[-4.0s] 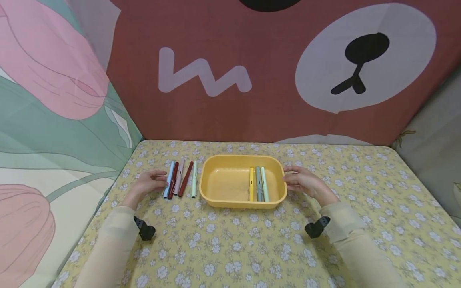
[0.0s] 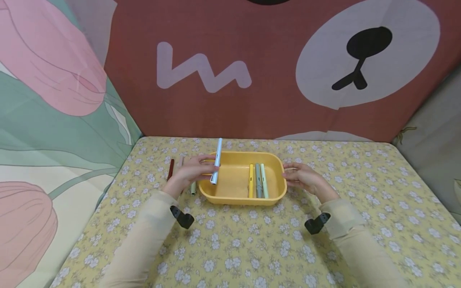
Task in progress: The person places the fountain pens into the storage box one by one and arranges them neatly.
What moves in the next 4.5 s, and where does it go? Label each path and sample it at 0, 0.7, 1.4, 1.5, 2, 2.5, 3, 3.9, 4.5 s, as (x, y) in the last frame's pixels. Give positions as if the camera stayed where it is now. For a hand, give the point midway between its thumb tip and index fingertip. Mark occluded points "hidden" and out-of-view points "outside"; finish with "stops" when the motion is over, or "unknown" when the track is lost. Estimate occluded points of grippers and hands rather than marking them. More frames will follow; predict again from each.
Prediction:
light blue fountain pen: (218, 161) (231, 164) (239, 171) (239, 173) (241, 177) (243, 178) (245, 178) stops
left hand: (219, 163) (233, 168) (242, 174) (243, 176) (245, 181) (247, 180) (249, 182) stops

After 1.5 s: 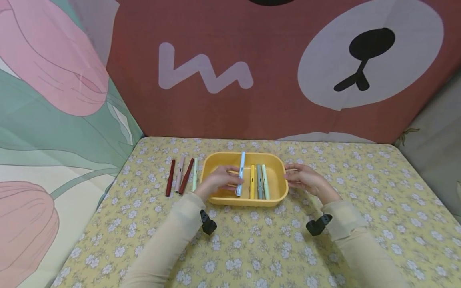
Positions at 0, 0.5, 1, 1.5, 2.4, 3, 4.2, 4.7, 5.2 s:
light blue fountain pen: (241, 174) (242, 178) (244, 179) (246, 179) stops
left hand: (244, 177) (247, 182) (248, 181) (250, 182) (251, 182) (250, 184) (211, 165) (187, 164) (172, 167)

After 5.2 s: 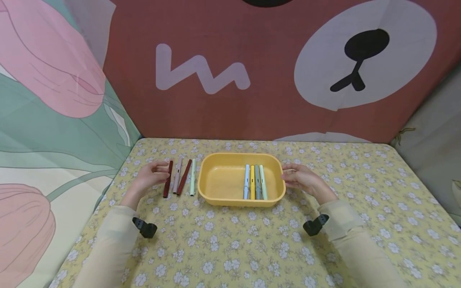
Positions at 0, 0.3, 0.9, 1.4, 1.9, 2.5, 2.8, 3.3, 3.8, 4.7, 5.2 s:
dark red fountain pen: (168, 179) (168, 179) (168, 179) (167, 179) (165, 177) (174, 165) (188, 161) (207, 160) (223, 167) (234, 170) (238, 174)
left hand: (170, 168) (167, 172) (168, 178) (170, 180) (168, 178) (177, 164) (190, 161) (210, 162) (227, 168) (237, 172) (242, 176)

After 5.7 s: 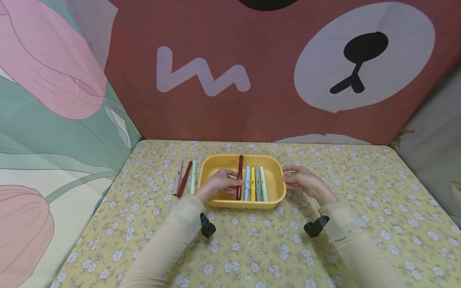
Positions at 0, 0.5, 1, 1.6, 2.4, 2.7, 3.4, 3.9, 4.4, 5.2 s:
left hand: (244, 179) (245, 183) (243, 187) (245, 188) (244, 188) (243, 188) (241, 183) (236, 175) (219, 165) (183, 164)

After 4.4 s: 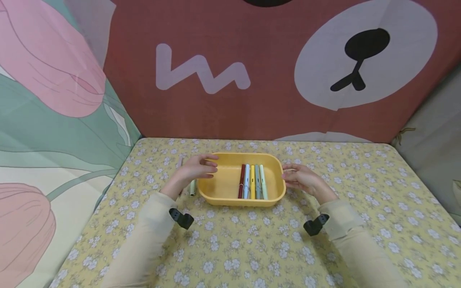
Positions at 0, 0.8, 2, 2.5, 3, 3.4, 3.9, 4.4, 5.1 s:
pale pink fountain pen: (179, 166) (179, 166) (179, 166) (177, 176) (177, 175) (174, 172) (174, 162) (188, 155) (212, 159)
left hand: (219, 164) (183, 162) (176, 175) (178, 175) (179, 176) (176, 174) (177, 162) (192, 157) (216, 163)

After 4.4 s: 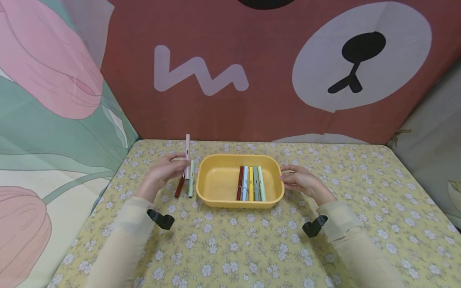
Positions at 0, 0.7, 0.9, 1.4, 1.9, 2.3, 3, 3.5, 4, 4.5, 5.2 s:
pale pink fountain pen: (187, 157) (211, 161) (217, 163) (225, 167) (230, 170) (232, 172) (234, 177) (235, 179) (235, 180) stops
left hand: (190, 159) (214, 165) (220, 167) (229, 172) (234, 174) (236, 176) (239, 183) (238, 187) stops

